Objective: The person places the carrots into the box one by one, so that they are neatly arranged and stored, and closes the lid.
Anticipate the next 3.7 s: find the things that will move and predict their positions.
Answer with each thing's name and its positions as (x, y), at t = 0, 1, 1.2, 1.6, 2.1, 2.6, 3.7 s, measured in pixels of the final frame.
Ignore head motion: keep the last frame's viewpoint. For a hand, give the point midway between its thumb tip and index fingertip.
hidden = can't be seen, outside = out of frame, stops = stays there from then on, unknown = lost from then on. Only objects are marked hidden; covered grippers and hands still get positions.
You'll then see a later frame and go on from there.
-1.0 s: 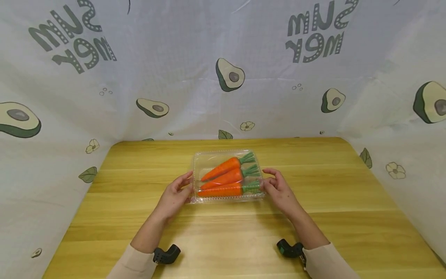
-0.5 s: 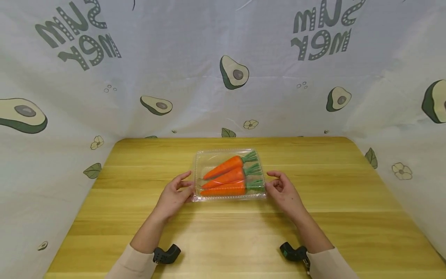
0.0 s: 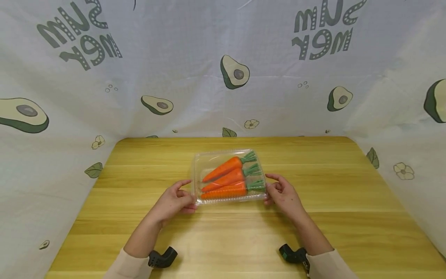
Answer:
clear plastic clamshell box of carrots: (229, 177) (229, 166) stops
right hand: (275, 180) (274, 176) (274, 176) (273, 178) (271, 189) stops

